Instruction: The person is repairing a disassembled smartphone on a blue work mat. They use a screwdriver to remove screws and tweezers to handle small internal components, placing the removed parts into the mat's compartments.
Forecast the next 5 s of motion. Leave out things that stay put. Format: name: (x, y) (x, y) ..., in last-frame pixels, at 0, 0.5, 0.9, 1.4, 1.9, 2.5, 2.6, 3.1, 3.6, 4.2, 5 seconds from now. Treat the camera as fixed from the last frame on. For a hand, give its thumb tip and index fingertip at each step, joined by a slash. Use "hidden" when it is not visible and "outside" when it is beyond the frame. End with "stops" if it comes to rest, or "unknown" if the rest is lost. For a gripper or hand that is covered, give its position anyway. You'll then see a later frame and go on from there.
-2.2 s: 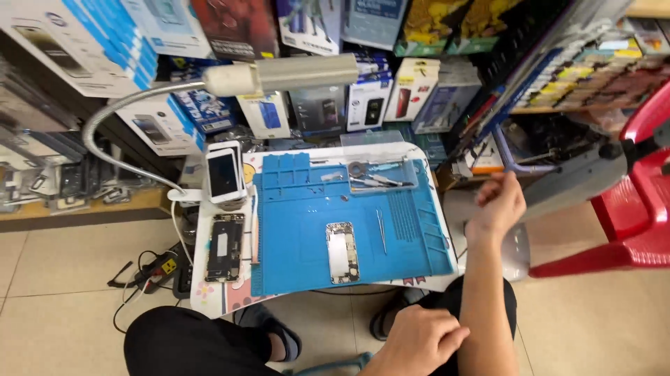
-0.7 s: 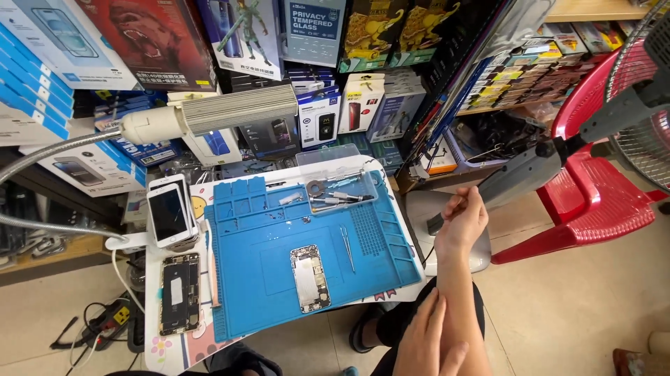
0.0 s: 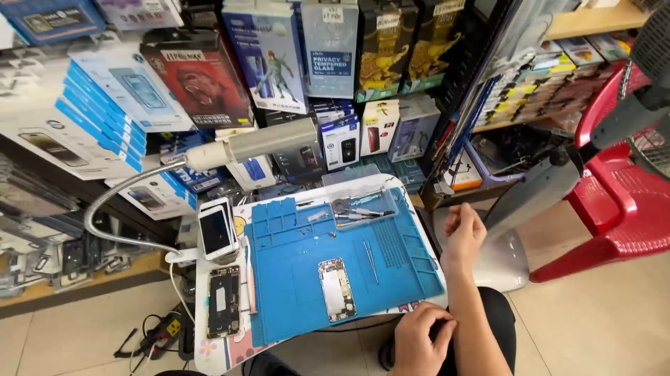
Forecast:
left hand: (453, 318)/(450, 319) (456, 312)/(449, 307) (444, 308)/(444, 315) (440, 319)/(443, 321) (442, 319)/(436, 332) (449, 315)/(443, 325) (449, 324)/(443, 334) (455, 318)/(443, 326) (449, 314)/(442, 321) (439, 337)/(432, 352) (420, 365)/(428, 343)
right hand: (465, 206)/(449, 215) (459, 205)/(443, 215) (449, 203)/(432, 212) (444, 208)/(427, 219) (439, 209)/(422, 220) (455, 206)/(439, 215) (455, 208)/(439, 218) (454, 211)/(438, 221) (452, 210)/(437, 221) (441, 211)/(428, 221) (449, 215)/(447, 213)

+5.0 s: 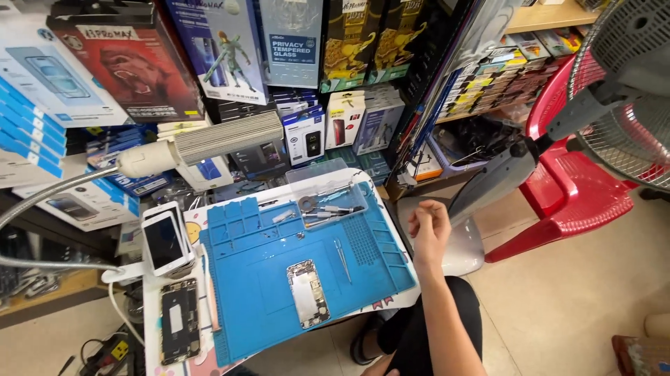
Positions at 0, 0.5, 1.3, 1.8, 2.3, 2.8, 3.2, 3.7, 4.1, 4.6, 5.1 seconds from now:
curved metal tweezers: (342, 261) (342, 261) (332, 260) (342, 261) (343, 262) (350, 246) (343, 246) (341, 244) (335, 252) (325, 244) (319, 252)
left hand: (399, 365)/(404, 340) (396, 369)/(394, 368) (301, 300)/(294, 284) (307, 305)/(299, 284) (307, 304)/(299, 286) (307, 305)/(300, 286) (304, 303)/(296, 284) (303, 299)/(295, 283) (304, 300)/(294, 281) stops
right hand: (421, 210)/(419, 208) (392, 213)/(391, 210) (337, 265)/(337, 266) (340, 265)/(339, 260) (343, 267)/(337, 276) (339, 244)/(336, 244) (334, 254)/(338, 256) (329, 249)/(330, 247) (325, 254)/(324, 250) (320, 248)/(318, 246) (309, 256)/(311, 255)

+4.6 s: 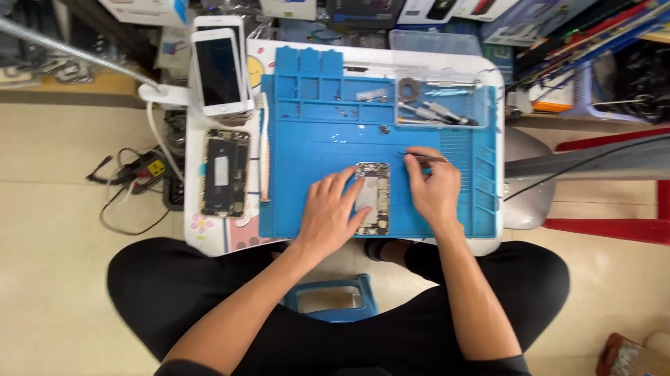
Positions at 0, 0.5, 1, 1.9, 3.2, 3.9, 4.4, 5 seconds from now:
curved metal tweezers: (424, 157) (413, 164) (397, 170) (400, 169) (398, 170) (399, 169) stops
right hand: (409, 156)/(407, 152) (391, 160)/(393, 159) (377, 166)/(376, 167) stops

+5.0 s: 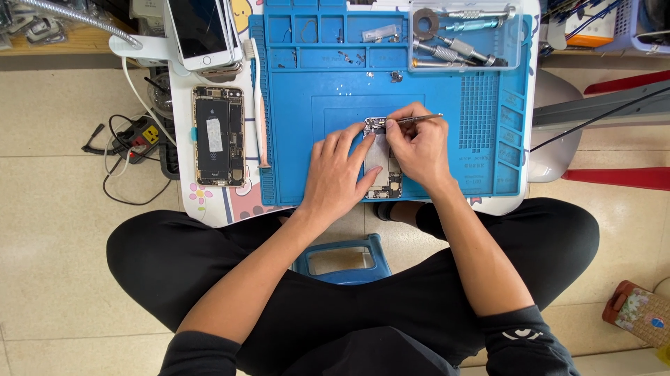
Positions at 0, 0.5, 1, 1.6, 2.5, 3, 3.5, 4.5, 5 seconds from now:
curved metal tweezers: (414, 119) (434, 105) (425, 108) stops
right hand: (390, 120)/(389, 119) (415, 100)/(413, 98) stops

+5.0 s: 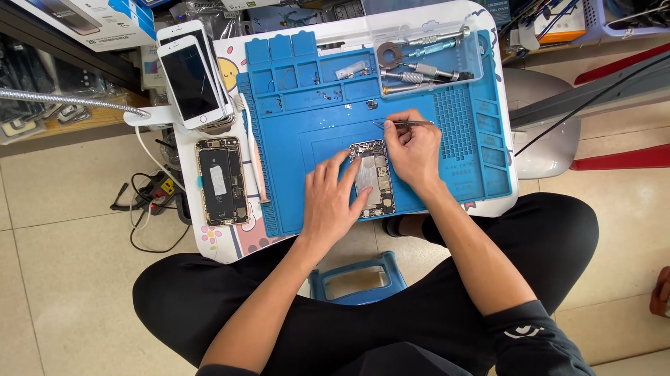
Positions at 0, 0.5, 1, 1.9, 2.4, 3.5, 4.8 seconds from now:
curved metal tweezers: (405, 123) (401, 125) (391, 119) (349, 123) (340, 128) (349, 130) (410, 134)
right hand: (388, 122)/(387, 121) (387, 124)/(386, 122) (382, 115)/(380, 112) (346, 119)/(343, 118) (340, 123)/(336, 122) (345, 121)/(342, 117) (426, 65)/(430, 56)

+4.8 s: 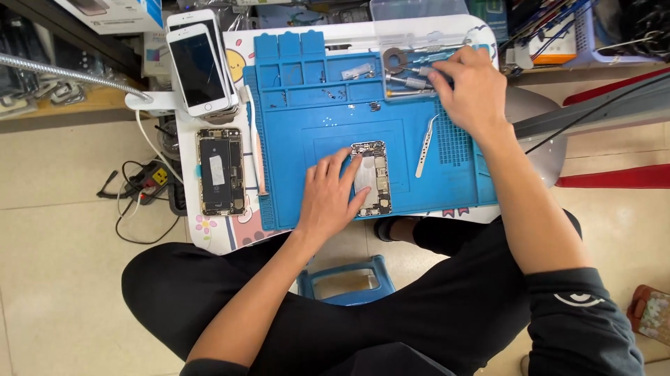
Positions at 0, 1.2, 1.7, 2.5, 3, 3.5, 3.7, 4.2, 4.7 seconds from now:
silver precision screwdriver: (431, 73) (384, 135) (383, 134) (365, 139) (366, 136) (364, 135) (362, 139) hidden hidden
right hand: (430, 73)/(435, 65) (367, 138)/(367, 135) (369, 136)/(369, 134) (360, 138)/(355, 118) (358, 134)/(357, 125) (366, 130)/(365, 123) (367, 134)/(367, 125) (354, 133)/(362, 127) (362, 130)/(362, 123)

